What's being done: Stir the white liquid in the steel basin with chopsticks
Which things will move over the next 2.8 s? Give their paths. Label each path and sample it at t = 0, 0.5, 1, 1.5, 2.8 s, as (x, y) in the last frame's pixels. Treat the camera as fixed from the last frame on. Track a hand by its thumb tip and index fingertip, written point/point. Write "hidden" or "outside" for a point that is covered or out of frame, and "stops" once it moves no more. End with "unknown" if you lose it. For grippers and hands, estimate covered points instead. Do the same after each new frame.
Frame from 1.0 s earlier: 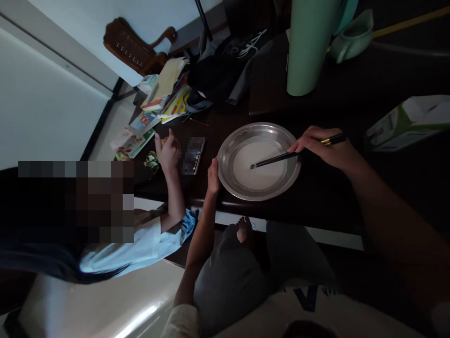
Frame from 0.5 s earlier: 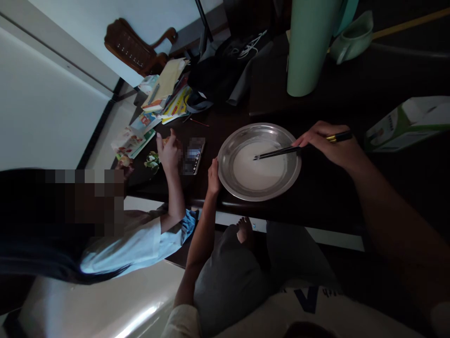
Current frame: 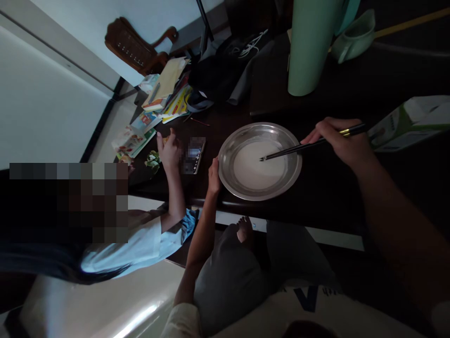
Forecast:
black chopsticks with gold bands: (313, 144) (315, 147) (305, 150) (301, 148) (304, 146)
right hand: (313, 126)/(310, 145) (315, 125)/(311, 146) (306, 133)/(306, 148) (301, 137)/(301, 148) (304, 135)/(303, 146)

